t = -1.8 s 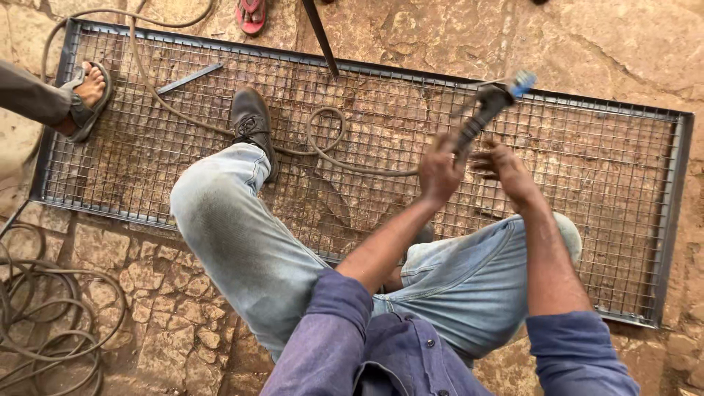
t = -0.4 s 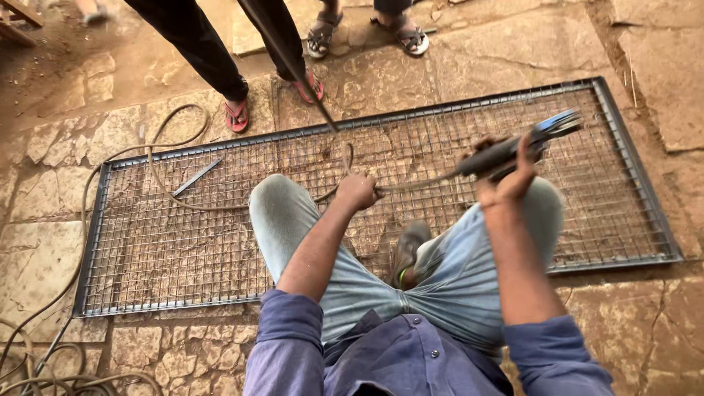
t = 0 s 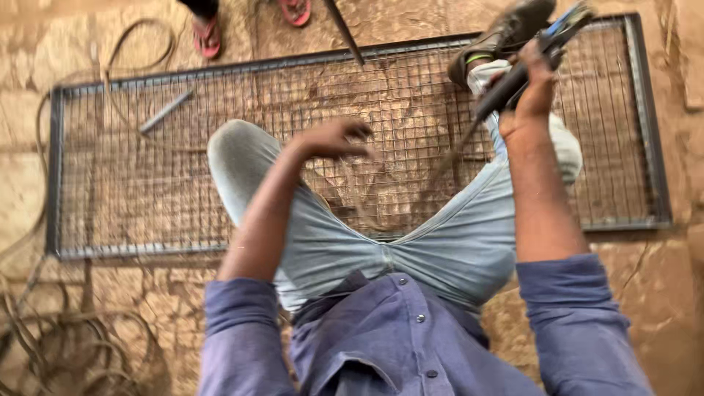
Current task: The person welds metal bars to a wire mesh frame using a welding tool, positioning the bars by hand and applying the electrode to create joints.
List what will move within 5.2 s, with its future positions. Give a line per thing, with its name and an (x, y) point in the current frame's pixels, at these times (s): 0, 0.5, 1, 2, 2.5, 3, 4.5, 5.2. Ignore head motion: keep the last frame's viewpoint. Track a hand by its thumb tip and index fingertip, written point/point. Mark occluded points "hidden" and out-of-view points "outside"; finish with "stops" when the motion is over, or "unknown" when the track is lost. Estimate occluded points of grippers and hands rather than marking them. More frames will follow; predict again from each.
welding electrode holder: (530, 64) (431, 112) (435, 117) (457, 118) (444, 139) (435, 140) (419, 122) (362, 96)
long dark metal bar: (342, 26) (342, 26) (342, 26) (342, 26) (337, 25) (333, 23) hidden outside
welding cable: (424, 192) (337, 173) stops
left hand: (372, 152)/(371, 133) (313, 40)/(297, 39) (308, 72)/(303, 40) (327, 11)/outside unknown
right hand: (525, 51)/(512, 62) (417, 127)/(439, 128) (418, 129)/(441, 124) (438, 133)/(457, 137) (447, 130)/(439, 140) (433, 133)/(430, 142) (422, 116)/(414, 125) (348, 98)/(357, 97)

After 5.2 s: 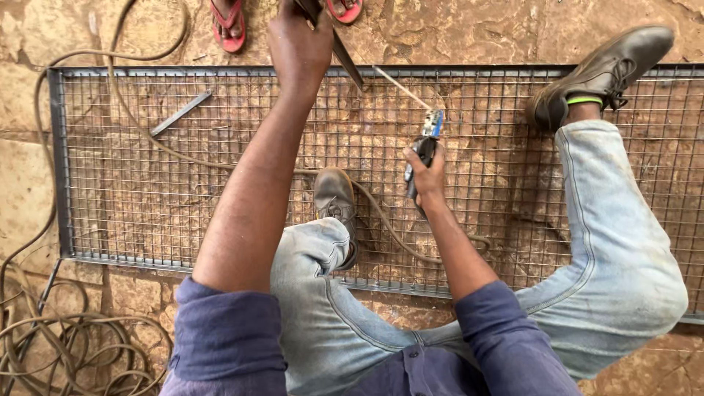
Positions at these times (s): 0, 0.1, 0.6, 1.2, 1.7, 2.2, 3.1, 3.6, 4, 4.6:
welding electrode holder: (426, 148) (424, 148) (418, 142) (415, 148) (408, 137) (409, 136) (407, 134) (425, 139) (466, 145) (466, 158)
long dark metal bar: (334, 42) (338, 43) (342, 46) (341, 47) (343, 48) (342, 45) (344, 47) (344, 47) (334, 44) (324, 26)
left hand: (321, 13)/(315, 10) (325, 12)/(318, 10) (324, 14)/(318, 10) (327, 4)/(315, 6) (319, 12)/(315, 24) (330, 3)/(318, 12) (326, 2)/(318, 15) (324, 3)/(317, 15) (317, 8)/(308, 10) (323, 3)/outside
right hand: (409, 151)/(419, 146) (405, 152)/(417, 146) (400, 148)/(411, 142) (398, 146)/(408, 143) (389, 152)/(416, 135) (391, 150)/(410, 137) (390, 151)/(414, 135) (406, 154)/(424, 140) (444, 154)/(462, 143) (451, 159)/(462, 153)

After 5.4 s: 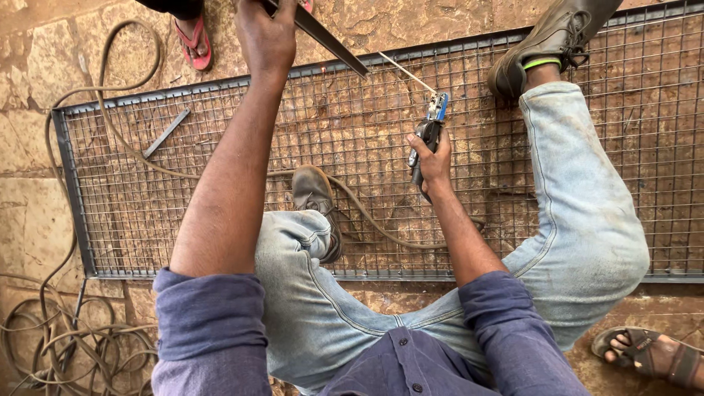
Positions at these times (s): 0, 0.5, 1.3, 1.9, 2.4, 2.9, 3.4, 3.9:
welding electrode holder: (430, 132) (417, 133) (416, 133) (413, 136) (419, 129) (480, 112) (519, 127) (679, 193)
long dark metal bar: (310, 29) (308, 30) (312, 25) (314, 32) (313, 33) (293, 9) outside outside
welding cable: (357, 204) (357, 204) (357, 204) (357, 204) (357, 204) (357, 204) (357, 204) (419, 235)
left hand: outside (292, 5)/(283, 4) (306, 11)/outside (304, 14)/(293, 6) (306, 14)/(295, 6) (305, 12)/outside (254, 98)/(252, 86) (344, 256)/(348, 252)
right hand: (411, 138)/(424, 133) (400, 140)/(413, 133) (398, 143)/(412, 132) (395, 147)/(412, 135) (398, 144)/(414, 131) (456, 121)/(468, 111) (517, 124)/(513, 112) outside/(700, 171)

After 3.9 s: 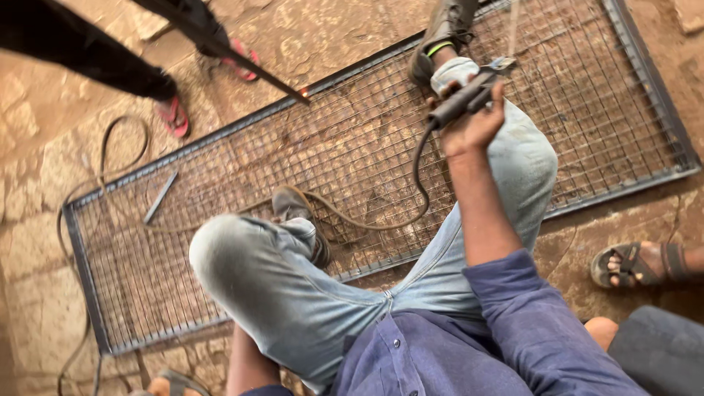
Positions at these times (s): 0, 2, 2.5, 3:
welding electrode holder: (468, 97) (583, 98) (624, 73) hidden
long dark metal bar: (220, 48) hidden (247, 65) (288, 67)
welding cable: (347, 218) (441, 197) (428, 202) hidden
right hand: (502, 86)/(471, 77) (559, 101)/(573, 89) (598, 93)/(623, 67) unknown

